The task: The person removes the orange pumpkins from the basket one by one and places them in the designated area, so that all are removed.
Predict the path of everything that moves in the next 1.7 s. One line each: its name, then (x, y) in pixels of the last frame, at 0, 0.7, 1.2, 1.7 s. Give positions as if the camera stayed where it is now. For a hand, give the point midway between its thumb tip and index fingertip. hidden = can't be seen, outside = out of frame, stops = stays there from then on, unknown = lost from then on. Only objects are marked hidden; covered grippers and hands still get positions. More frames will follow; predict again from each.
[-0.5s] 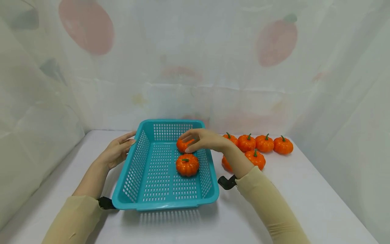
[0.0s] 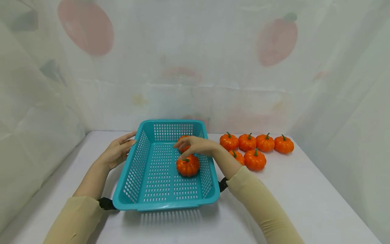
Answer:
right hand: (171, 154) (174, 168) (172, 163) unknown

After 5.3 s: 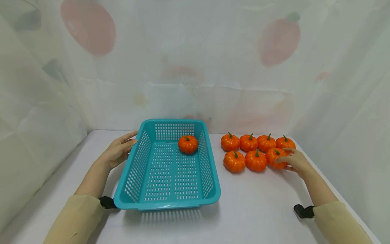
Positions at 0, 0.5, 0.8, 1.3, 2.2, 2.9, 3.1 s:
right hand: (276, 155) (276, 157) (277, 157) (278, 157) (278, 144) (246, 115) (233, 110)

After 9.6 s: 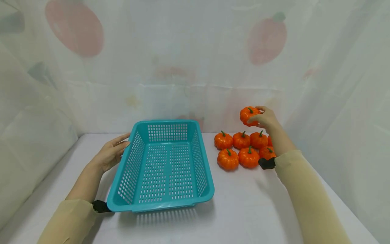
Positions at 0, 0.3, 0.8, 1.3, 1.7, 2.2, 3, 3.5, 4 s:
small orange pumpkin: hidden (264, 121) (280, 136) (289, 147) (290, 152) (291, 157) stops

